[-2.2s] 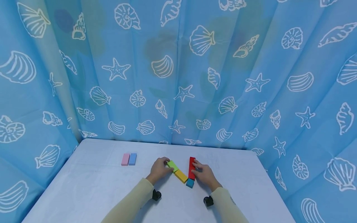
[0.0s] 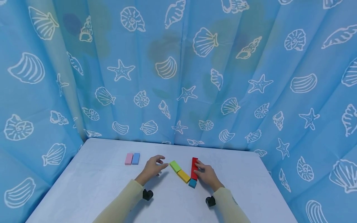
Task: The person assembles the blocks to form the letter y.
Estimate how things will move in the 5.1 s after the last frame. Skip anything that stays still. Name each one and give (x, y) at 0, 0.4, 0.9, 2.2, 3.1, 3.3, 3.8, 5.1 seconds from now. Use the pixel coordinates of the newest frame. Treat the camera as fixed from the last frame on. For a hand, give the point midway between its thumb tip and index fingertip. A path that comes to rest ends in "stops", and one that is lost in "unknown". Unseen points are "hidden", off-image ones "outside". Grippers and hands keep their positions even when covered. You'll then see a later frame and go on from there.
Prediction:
left hand: (170, 159) (168, 159) (166, 159) (161, 163) (151, 157) (147, 156) (143, 155) (144, 150)

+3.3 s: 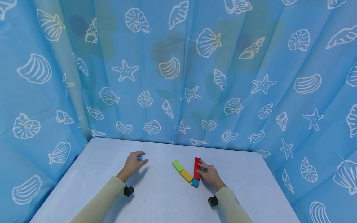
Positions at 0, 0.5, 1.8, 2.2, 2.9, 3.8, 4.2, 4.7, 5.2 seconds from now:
light blue rectangular block: (139, 159) (139, 158) (142, 158) (142, 158) (145, 160) (153, 170) (155, 171) (160, 176) (161, 177)
left hand: (150, 155) (146, 155) (147, 150) (148, 151) (151, 156) (160, 166) (162, 169) (167, 172) (167, 173)

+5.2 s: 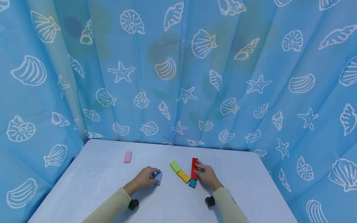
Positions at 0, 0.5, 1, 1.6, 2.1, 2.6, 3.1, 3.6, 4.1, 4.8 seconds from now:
light blue rectangular block: (158, 178) (160, 179) (162, 180) (165, 182) (171, 188) (176, 192) (181, 194) (183, 195) (185, 195) (188, 195)
left hand: (164, 174) (166, 175) (167, 177) (170, 180) (176, 185) (181, 188) (185, 191) (187, 192) (190, 193) (193, 192)

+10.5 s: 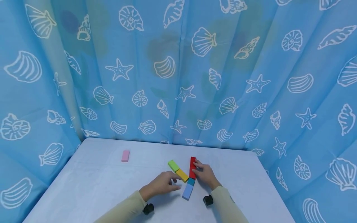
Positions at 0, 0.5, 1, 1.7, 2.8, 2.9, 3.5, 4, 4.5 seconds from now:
left hand: (184, 181) (169, 172) (154, 161) (143, 152) (132, 151) (132, 151) (132, 154) stops

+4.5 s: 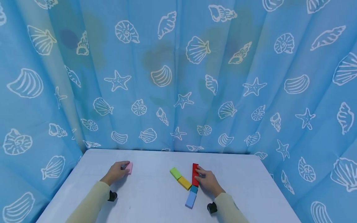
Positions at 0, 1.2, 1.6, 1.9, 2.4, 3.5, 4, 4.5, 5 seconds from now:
pink rectangular block: (129, 168) (132, 170) (136, 173) (139, 175) (145, 179) (155, 188) (157, 190) (159, 192) (160, 194)
left hand: (134, 164) (137, 166) (142, 168) (145, 170) (150, 175) (161, 184) (162, 184) (164, 188) (165, 190)

